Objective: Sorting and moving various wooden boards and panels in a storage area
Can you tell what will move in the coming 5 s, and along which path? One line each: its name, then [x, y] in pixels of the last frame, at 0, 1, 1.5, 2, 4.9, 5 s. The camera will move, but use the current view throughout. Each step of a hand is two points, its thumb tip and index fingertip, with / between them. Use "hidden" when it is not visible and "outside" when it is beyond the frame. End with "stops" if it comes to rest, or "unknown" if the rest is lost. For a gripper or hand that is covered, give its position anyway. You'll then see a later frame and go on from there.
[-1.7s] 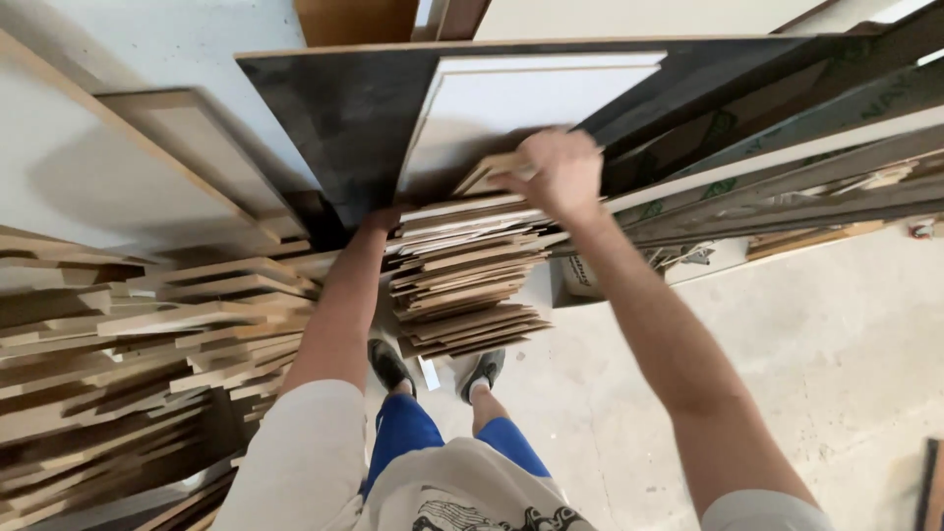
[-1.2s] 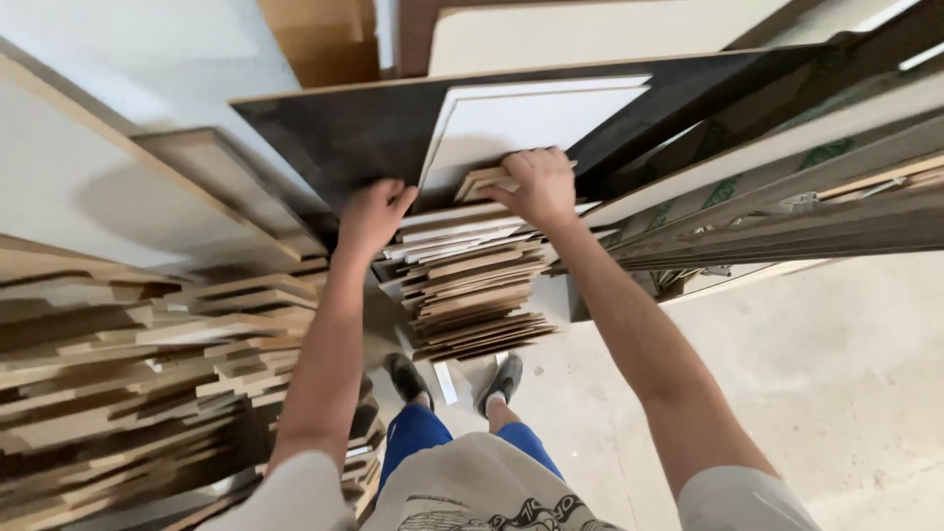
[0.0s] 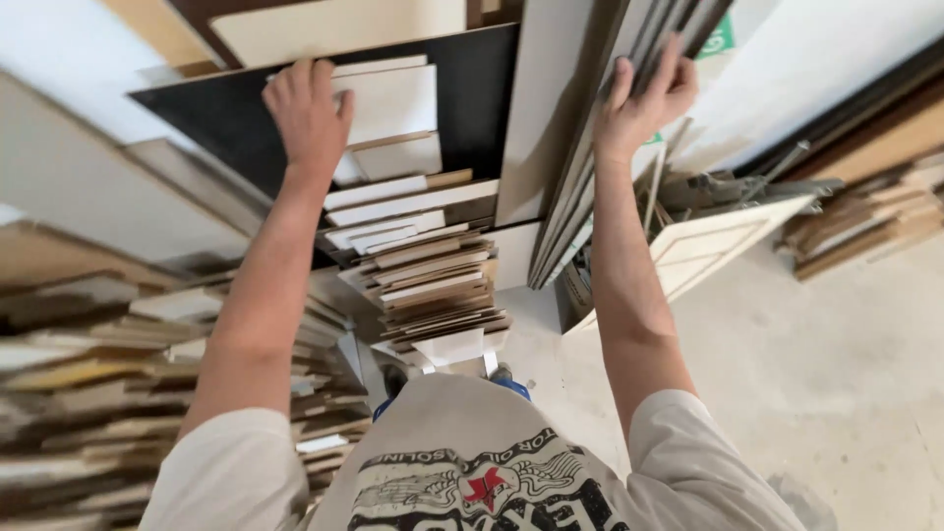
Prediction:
white rectangular panel: [388, 111] [369, 121] [350, 107] [345, 117] [304, 74] [304, 74]
bundle of long gray strips: [637, 89] [603, 107] [603, 107] [603, 107] [604, 118] [605, 119]
left hand: [352, 94]/[328, 67] [345, 103]/[318, 102] unknown
right hand: [630, 65]/[680, 45] [432, 123]/[448, 97] [399, 59]/[422, 74] [385, 86]/[406, 44] [648, 90]/[716, 51] [649, 99]/[722, 59]

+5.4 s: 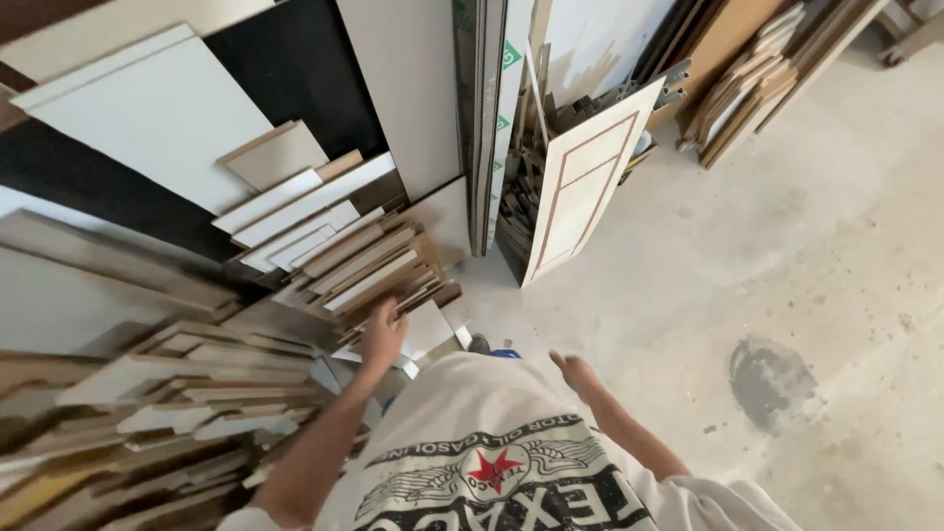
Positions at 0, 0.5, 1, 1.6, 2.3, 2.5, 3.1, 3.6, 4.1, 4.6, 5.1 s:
long wide beige board: hidden hidden hidden [804, 17] [804, 17] [804, 17] [804, 17] [804, 17] [804, 17] outside outside
left hand: [407, 313]/[394, 301] [508, 378]/[506, 375] [773, 447]/[781, 403] [920, 237]/[909, 250] outside outside outside outside outside outside outside
right hand: [548, 347]/[563, 360] [599, 419]/[599, 423] [845, 423]/[772, 389] [884, 311]/[886, 312] outside outside outside outside outside outside outside

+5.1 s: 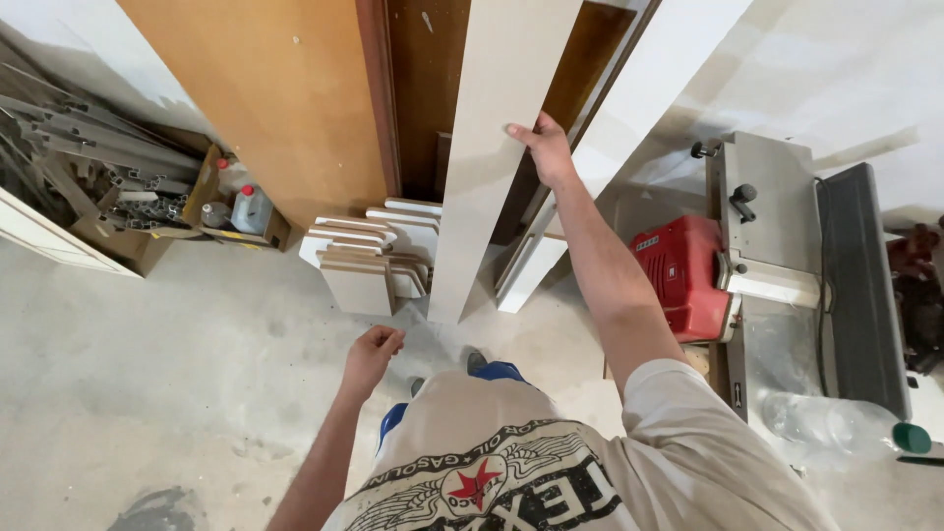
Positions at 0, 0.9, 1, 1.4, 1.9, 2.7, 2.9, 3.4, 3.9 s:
long wide beige board: [494, 125] [482, 150] [460, 159] [273, 171] [110, 145] outside outside outside outside
left hand: [401, 331]/[402, 338] [454, 204]/[444, 206] [430, 210]/[420, 220] [236, 315]/[223, 317] outside outside outside outside outside
right hand: [501, 126]/[514, 109] [485, 206]/[492, 193] [463, 207]/[467, 195] [258, 261]/[255, 249] outside outside outside outside outside

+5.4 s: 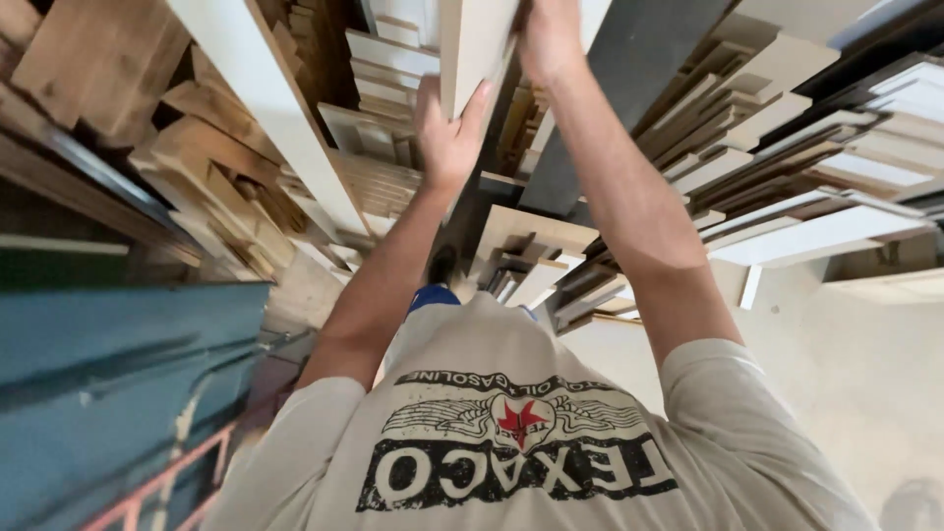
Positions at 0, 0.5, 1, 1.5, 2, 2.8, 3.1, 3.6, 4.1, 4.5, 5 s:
long wide beige board: [479, 52] outside outside outside outside hidden hidden hidden hidden hidden hidden
left hand: [480, 93]/[456, 80] outside outside outside outside [594, 328]/[594, 330] [690, 444]/[686, 439] [839, 499]/[828, 492] outside outside outside

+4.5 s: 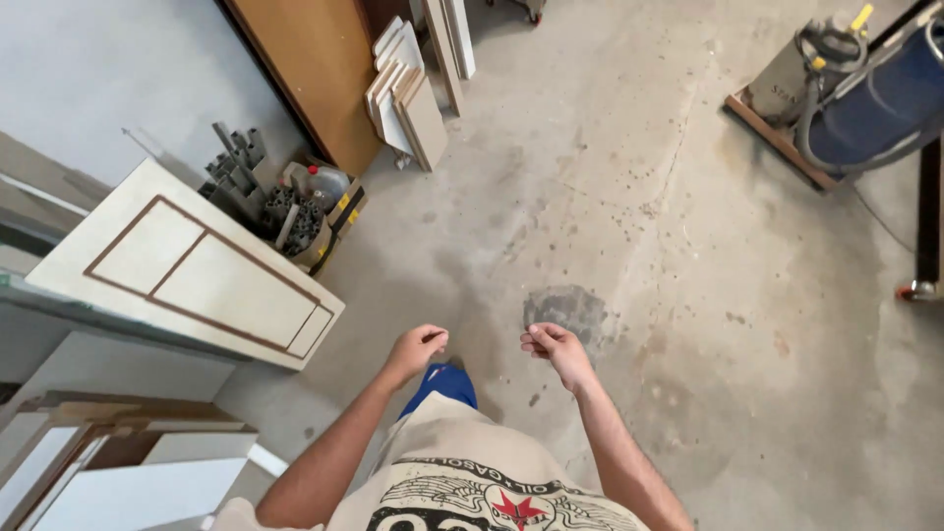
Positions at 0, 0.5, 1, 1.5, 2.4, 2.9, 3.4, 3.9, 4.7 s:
pair of short beige planks: [444, 56] [444, 56] [444, 56] [444, 56] outside outside outside [720, 75] [785, 496]
long narrow beige plank: hidden hidden hidden outside outside outside outside outside [376, 318]
left hand: [446, 336]/[447, 334] [481, 110]/[480, 115] outside outside outside outside outside [738, 77]/[746, 95] [856, 508]/[810, 523]
right hand: [531, 327]/[528, 329] [545, 103]/[542, 114] outside outside outside outside outside outside [411, 316]/[370, 323]

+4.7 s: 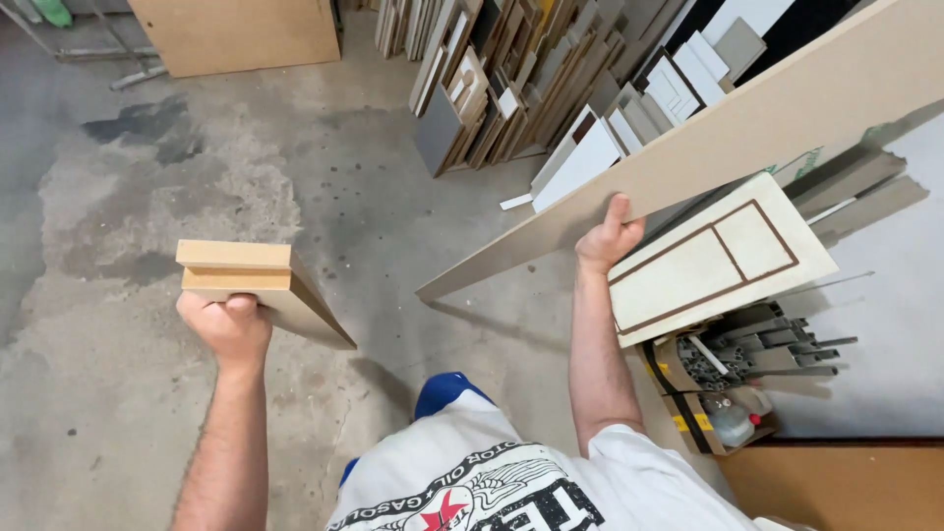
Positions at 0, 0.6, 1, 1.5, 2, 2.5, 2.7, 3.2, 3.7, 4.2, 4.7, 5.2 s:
pair of short beige planks: [283, 302] [231, 32] outside outside outside outside outside outside outside outside outside outside
long narrow beige plank: [634, 184] outside outside outside outside outside outside outside outside outside outside outside
left hand: [239, 306]/[241, 313] outside outside outside outside outside outside outside outside outside outside outside
right hand: [623, 197]/[632, 183] outside outside outside outside outside outside outside outside outside outside outside

